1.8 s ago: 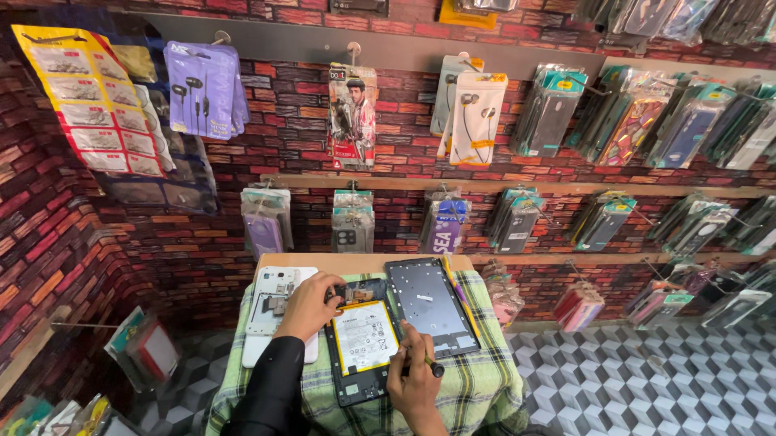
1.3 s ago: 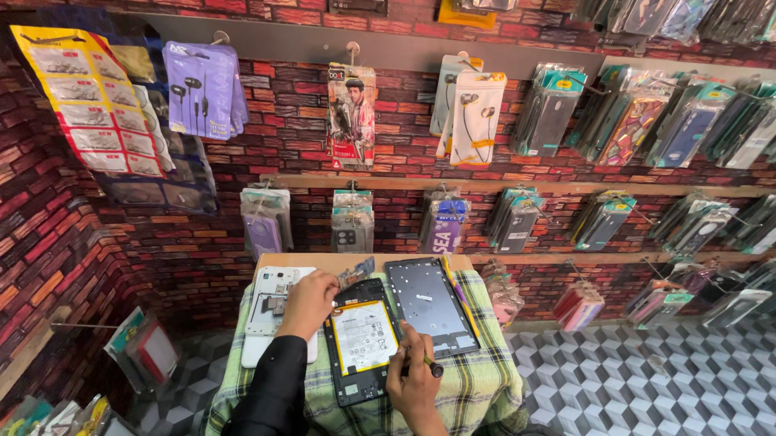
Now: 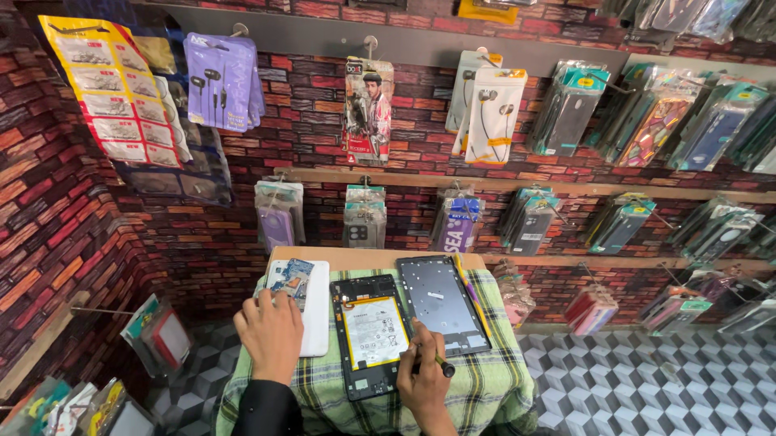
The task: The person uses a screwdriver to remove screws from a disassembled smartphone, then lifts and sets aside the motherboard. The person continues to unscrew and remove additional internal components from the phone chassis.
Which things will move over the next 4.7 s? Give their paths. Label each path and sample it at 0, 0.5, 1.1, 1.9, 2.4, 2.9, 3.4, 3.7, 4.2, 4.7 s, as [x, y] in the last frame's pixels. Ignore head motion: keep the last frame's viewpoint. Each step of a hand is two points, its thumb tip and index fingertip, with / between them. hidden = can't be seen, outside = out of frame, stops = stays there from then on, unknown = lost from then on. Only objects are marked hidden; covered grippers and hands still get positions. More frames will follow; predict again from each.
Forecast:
black and yellow screwdriver: [433, 357] [437, 353] [433, 346] [407, 338] [406, 329] [406, 340] [393, 342] [396, 340] [401, 339] [404, 342]
left hand: [291, 303]/[281, 299] [369, 326]/[367, 323] [372, 325]/[368, 320] [371, 317]/[367, 312] [371, 316]/[367, 311] [369, 316]/[366, 313] [368, 317]/[365, 313] [390, 332]/[379, 318] [393, 341]/[385, 323] [388, 351]/[383, 349]
right hand: [415, 347]/[417, 320] [428, 343]/[429, 316] [417, 360]/[453, 321] [390, 348]/[416, 314] [397, 343]/[419, 304] [390, 349]/[417, 314] [391, 357]/[394, 321] [397, 350]/[404, 317] [401, 351]/[410, 316] [408, 356]/[417, 317]

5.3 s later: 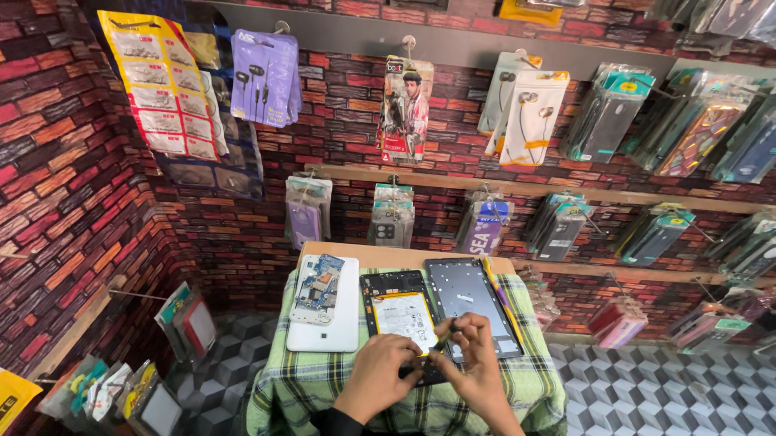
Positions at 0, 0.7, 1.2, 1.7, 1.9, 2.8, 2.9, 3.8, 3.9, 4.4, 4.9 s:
black and yellow screwdriver: [439, 346] [494, 350] [480, 353] [489, 356] [504, 358] [473, 351] [468, 353] [456, 356] [450, 354] stops
left hand: [418, 377]/[413, 368] [416, 374]/[411, 366] [414, 367]/[413, 357] [445, 327]/[440, 323] [456, 304]/[456, 301] [436, 348]/[434, 344] [433, 359]/[431, 349] [433, 361]/[432, 350] [433, 361]/[431, 350] [433, 364]/[431, 351] [428, 379]/[429, 367]
right hand: [435, 357]/[458, 326] [497, 355]/[535, 339] [481, 360]/[516, 338] [485, 364]/[524, 349] [505, 364]/[545, 352] [472, 356]/[501, 332] [467, 357]/[495, 331] [453, 359]/[477, 329] [446, 361]/[469, 330] [443, 362]/[453, 331] [440, 366]/[461, 329]

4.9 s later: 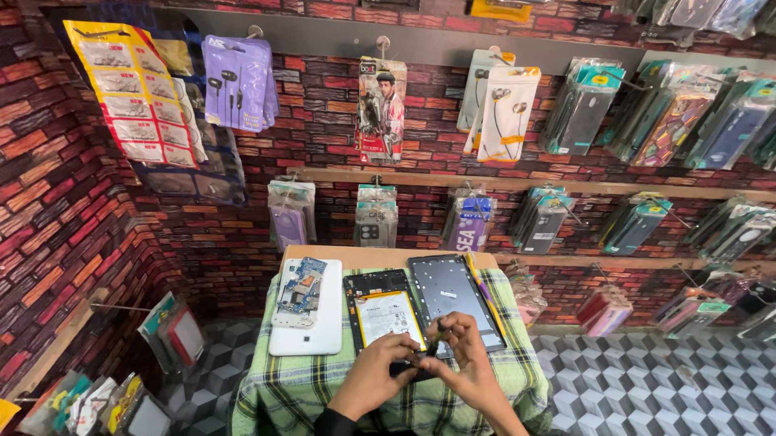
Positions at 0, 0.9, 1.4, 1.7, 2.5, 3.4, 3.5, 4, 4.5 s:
black and yellow screwdriver: [432, 349] [436, 351] [486, 348] [479, 352] [443, 354] [442, 352] [444, 351] [508, 338] [454, 353]
left hand: [415, 377]/[416, 364] [418, 378]/[414, 373] [415, 374]/[414, 365] [415, 374]/[414, 362] [413, 370]/[411, 368] [419, 378]/[413, 371] [418, 372]/[413, 367] [442, 318]/[446, 304] [385, 361]/[388, 351]
right hand: [426, 362]/[445, 324] [443, 355]/[455, 327] [493, 357]/[521, 330] [487, 360]/[512, 335] [450, 361]/[467, 333] [448, 358]/[467, 331] [451, 356]/[471, 330] [516, 345]/[555, 327] [453, 358]/[478, 334]

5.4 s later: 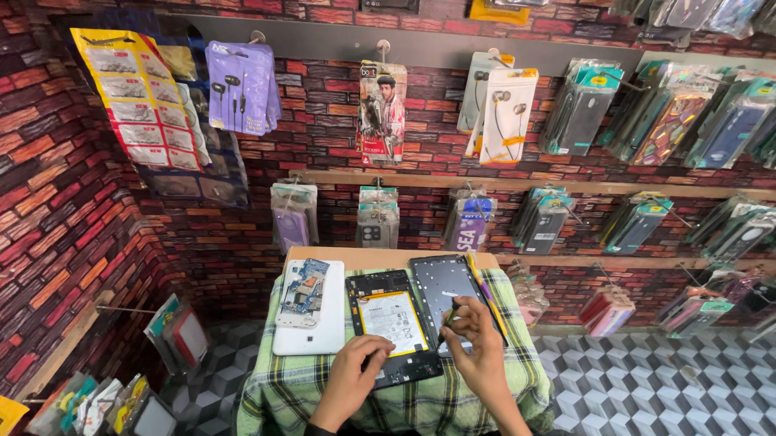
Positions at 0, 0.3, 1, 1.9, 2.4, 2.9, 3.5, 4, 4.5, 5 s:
black and yellow screwdriver: [447, 327] [450, 326] [443, 330] [443, 333] [446, 330] [448, 329] [451, 332] [490, 324] [488, 328] [460, 346]
left hand: [384, 351]/[389, 350] [381, 350]/[387, 348] [405, 356]/[405, 349] [428, 364]/[429, 353] [425, 360]/[429, 352] [432, 357]/[431, 353] [429, 358]/[430, 354] [446, 336]/[442, 330] [447, 318]/[444, 314] [428, 338]/[422, 337]
right hand: [443, 332]/[459, 300] [447, 331]/[461, 302] [445, 331]/[452, 302] [446, 336]/[455, 311] [446, 336]/[458, 308] [449, 341]/[465, 310] [452, 334]/[468, 307] [490, 326]/[520, 305] [489, 330]/[518, 309] [457, 352]/[480, 323]

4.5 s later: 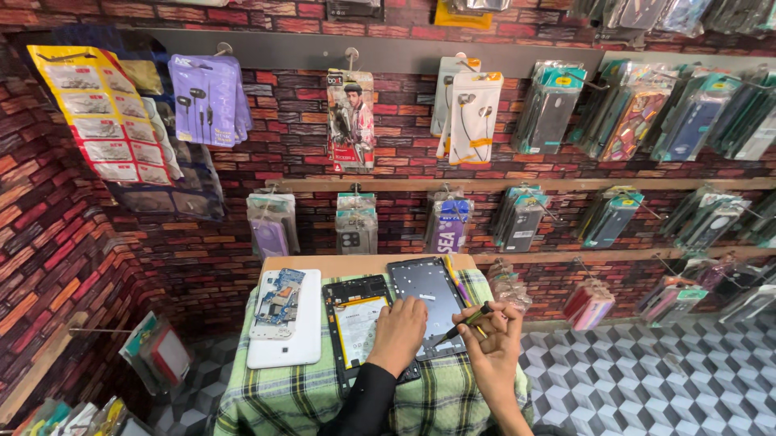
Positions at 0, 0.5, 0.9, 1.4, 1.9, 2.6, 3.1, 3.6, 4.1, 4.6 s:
black and yellow screwdriver: [461, 327] [434, 346] [418, 352] [408, 351] [406, 352] [404, 351] [405, 351] [403, 351] [404, 352] [398, 357]
left hand: [424, 319]/[421, 315] [404, 340]/[399, 340] [375, 365]/[375, 362] [376, 364]/[375, 363] [377, 363]/[374, 361] [378, 362]/[374, 363] [377, 362]/[374, 363] [375, 362]/[374, 362] [375, 363]/[374, 362] [379, 371]/[378, 365]
right hand: [462, 329]/[489, 306] [432, 352]/[453, 323] [415, 356]/[436, 326] [402, 358]/[423, 327] [402, 355]/[422, 325] [400, 357]/[419, 327] [399, 358]/[420, 329] [396, 358]/[418, 329] [399, 359]/[413, 328] [399, 362]/[407, 332]

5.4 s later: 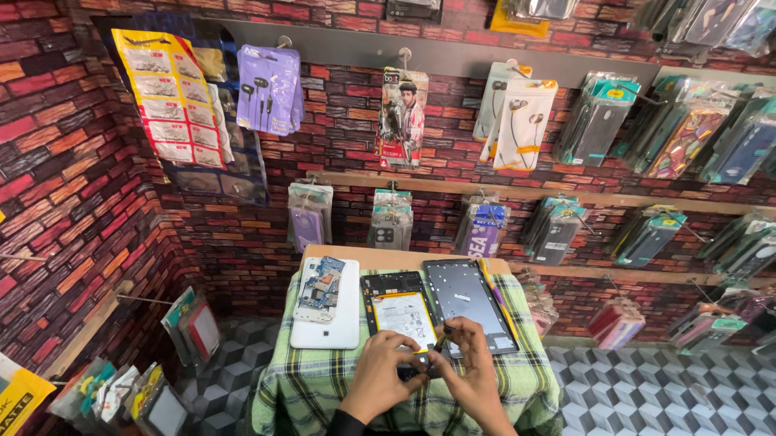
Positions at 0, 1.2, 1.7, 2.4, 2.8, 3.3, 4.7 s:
black and yellow screwdriver: [438, 348] [447, 355] [488, 352] [471, 362] [446, 354] [442, 352] [428, 354]
left hand: [423, 383]/[418, 375] [421, 378]/[417, 372] [430, 364]/[427, 355] [394, 353]/[399, 342] [389, 379]/[392, 363] [389, 379]/[391, 364] [397, 390]/[399, 367]
right hand: [438, 355]/[451, 325] [450, 366]/[467, 335] [486, 364]/[520, 336] [468, 373]/[499, 343] [432, 365]/[460, 336] [430, 363]/[457, 333] [433, 354]/[446, 331]

